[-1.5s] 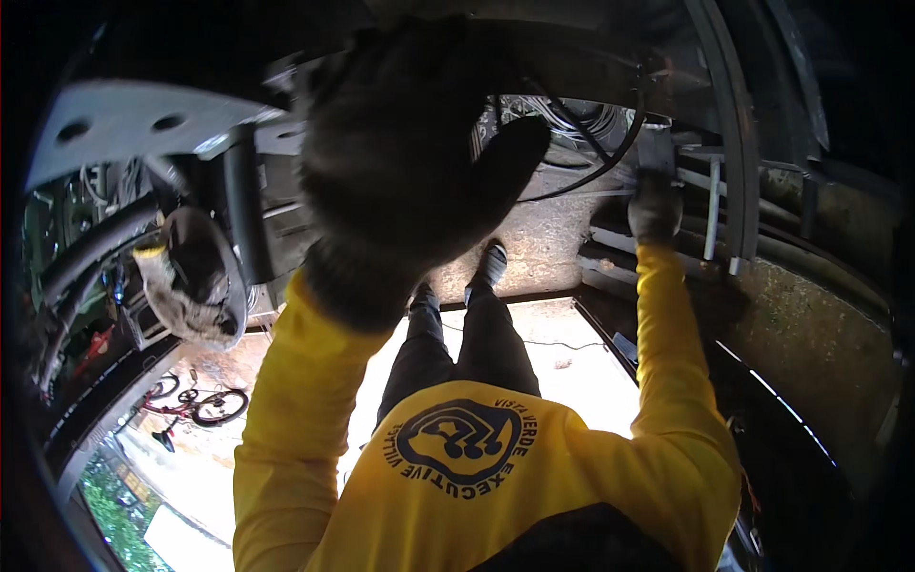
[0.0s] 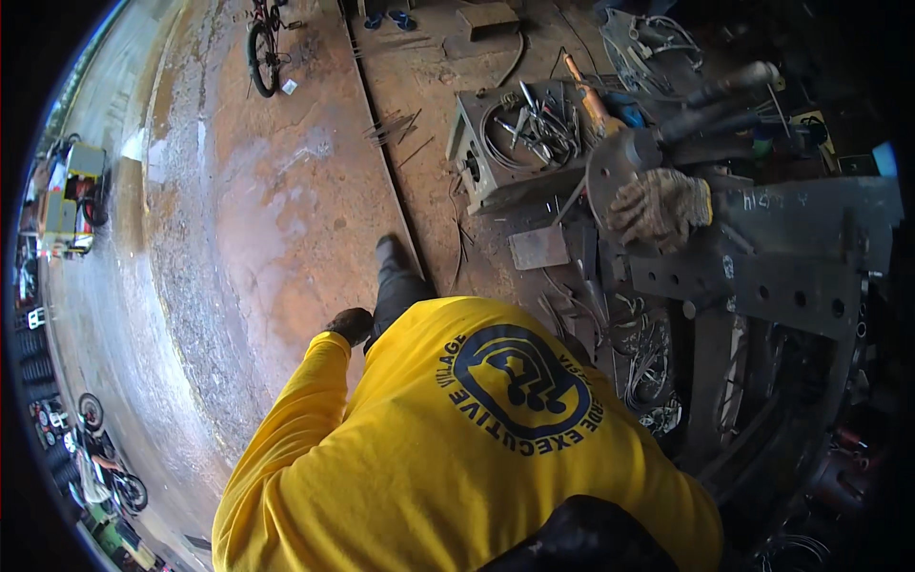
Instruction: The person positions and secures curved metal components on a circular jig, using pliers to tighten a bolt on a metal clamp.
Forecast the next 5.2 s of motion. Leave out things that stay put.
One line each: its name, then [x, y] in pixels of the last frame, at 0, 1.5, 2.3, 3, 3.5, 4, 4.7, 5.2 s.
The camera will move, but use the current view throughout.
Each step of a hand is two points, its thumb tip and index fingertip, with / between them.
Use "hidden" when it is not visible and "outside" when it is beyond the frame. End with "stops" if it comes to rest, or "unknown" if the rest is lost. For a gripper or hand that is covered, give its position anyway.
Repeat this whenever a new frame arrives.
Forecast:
bundle of curved metal rods: hidden [478, 166] [416, 77] [509, 42] [525, 94] [500, 130] [500, 124] [492, 147]
left hand: [374, 331]/[369, 333] [343, 64]/[336, 66] outside outside/[500, 4] outside unknown
right hand: [556, 343]/[559, 342] [450, 194]/[454, 202] [404, 102]/[396, 104] [500, 75]/[508, 85] [528, 124]/[534, 138] [504, 149]/[504, 160] [506, 141]/[482, 150] [500, 150]/[492, 159]

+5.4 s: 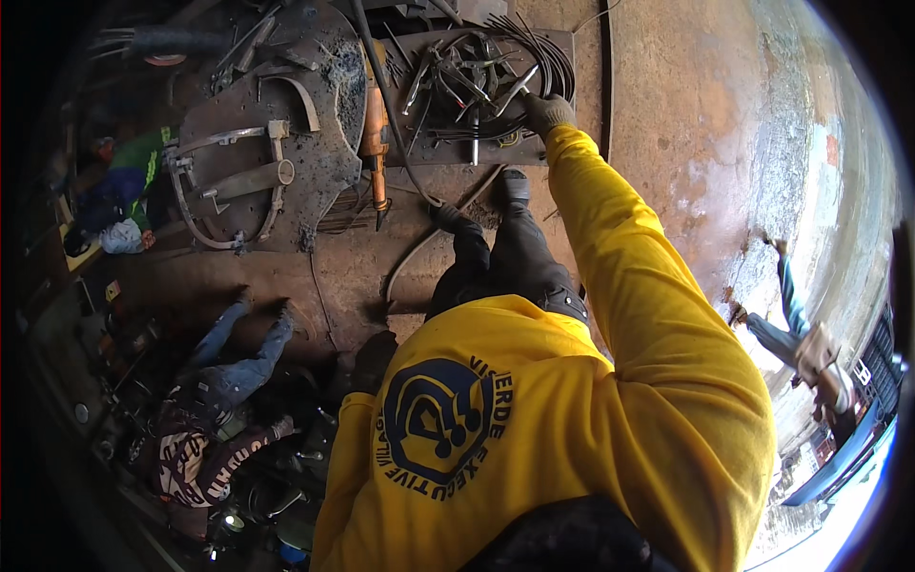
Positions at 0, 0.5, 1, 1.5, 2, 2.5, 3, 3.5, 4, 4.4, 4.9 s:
bundle of curved metal rods: [555, 94] [542, 79] stops
single curved metal rod: hidden hidden hidden hidden [555, 82] [558, 115] [388, 282] [385, 240] [278, 198] [307, 212] [336, 169]
right hand: [523, 92]/[541, 104] [529, 100]/[547, 113] [532, 100]/[548, 119] [533, 112]/[549, 112] [534, 80]/[541, 93] [545, 142]/[553, 154] [396, 313]/[380, 304] [368, 280]/[356, 268] [293, 192]/[292, 181] [298, 205]/[301, 192] [340, 183]/[354, 137]

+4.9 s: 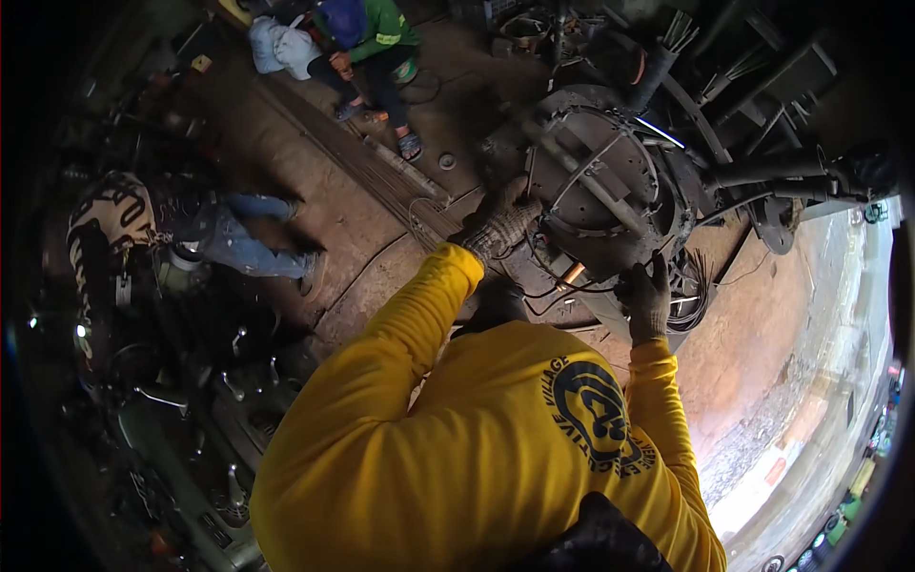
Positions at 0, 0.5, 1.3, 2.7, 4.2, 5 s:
single curved metal rod: [655, 262] [645, 245] stops
left hand: [540, 205]/[536, 192] [539, 189]/[535, 171] [545, 186]/[540, 174] stops
right hand: [637, 266]/[649, 251] [637, 256]/[646, 242] [645, 247]/[642, 244] stops

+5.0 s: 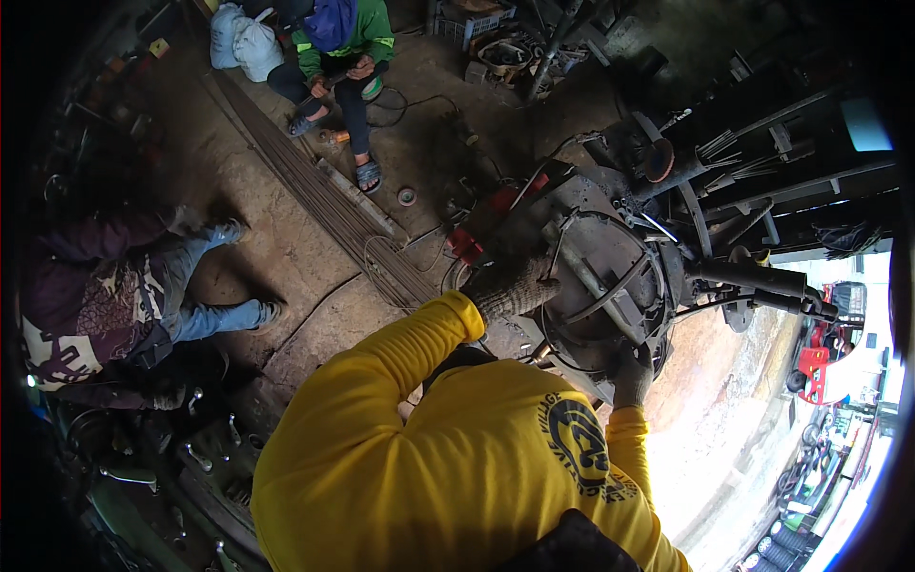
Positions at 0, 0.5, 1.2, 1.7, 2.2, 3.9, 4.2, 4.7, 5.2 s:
left hand: [556, 288]/[550, 270] [554, 288]/[549, 272] [556, 288]/[550, 272] [557, 288]/[551, 272] [558, 288]/[551, 273] [559, 288]/[551, 273] [559, 285]/[550, 274] [536, 311]/[529, 276] [392, 410]/[381, 405]
right hand: [628, 340]/[628, 337] [628, 340]/[627, 338] [631, 341]/[630, 335] [631, 340]/[630, 336] [631, 341]/[629, 337] [631, 342]/[631, 339] [630, 340]/[630, 335] [628, 334]/[634, 326] [630, 321]/[630, 317]

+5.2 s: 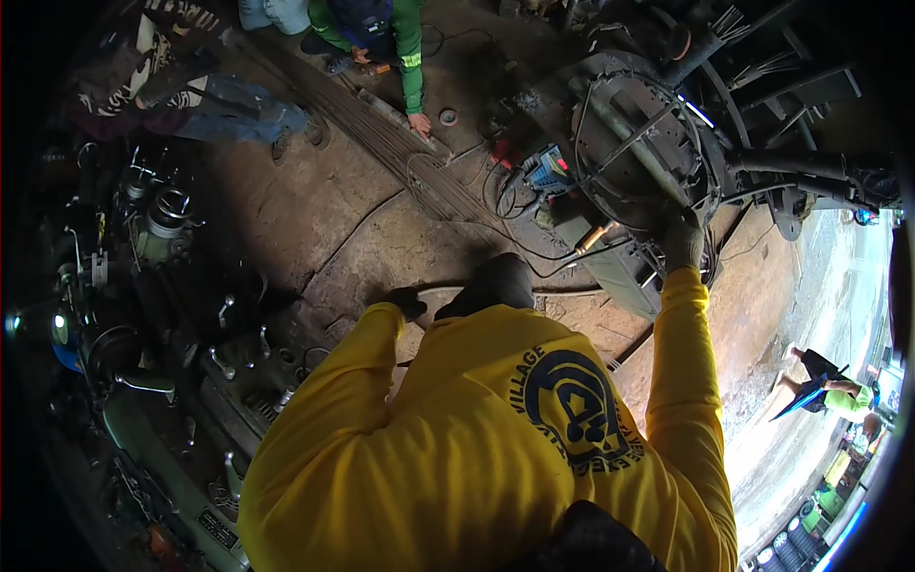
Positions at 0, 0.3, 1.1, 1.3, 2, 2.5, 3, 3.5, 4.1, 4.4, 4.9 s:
single curved metal rod: [683, 209] [675, 208] [650, 198] stops
left hand: [424, 308]/[414, 306] [417, 303]/[410, 298] [307, 282]/[306, 282] [320, 271]/[320, 268] [309, 278]/[308, 276] [308, 269]/[309, 266] [314, 263]/[315, 262] [327, 251]/[326, 253] [370, 227]/[368, 229] [351, 250]/[355, 247] [361, 237]/[364, 233]
right hand: [670, 204]/[671, 204] [667, 204]/[668, 206] [686, 230]/[690, 243] [696, 229]/[704, 249] [689, 224]/[699, 246] [685, 225]/[697, 247] [688, 225]/[695, 248] [690, 230]/[695, 244] [682, 226]/[688, 239] [680, 223]/[687, 238] [686, 229]/[691, 242]

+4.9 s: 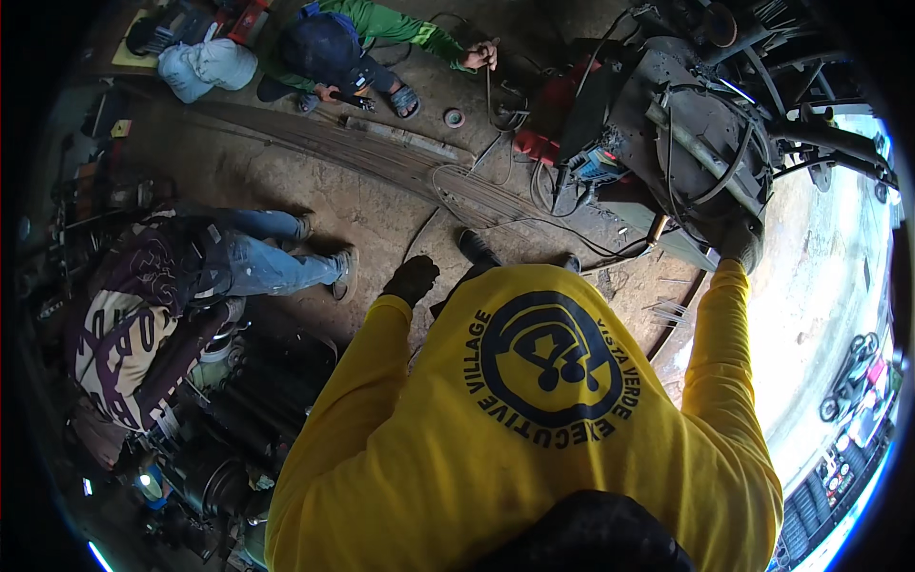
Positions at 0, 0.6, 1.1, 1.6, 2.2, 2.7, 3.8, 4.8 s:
left hand: [432, 284]/[433, 279] [416, 279]/[417, 279] [413, 283]/[414, 279] [414, 276]/[414, 274] [411, 273]/[411, 273] [409, 280]/[411, 275] [415, 269]/[414, 269] [415, 278]/[417, 272]

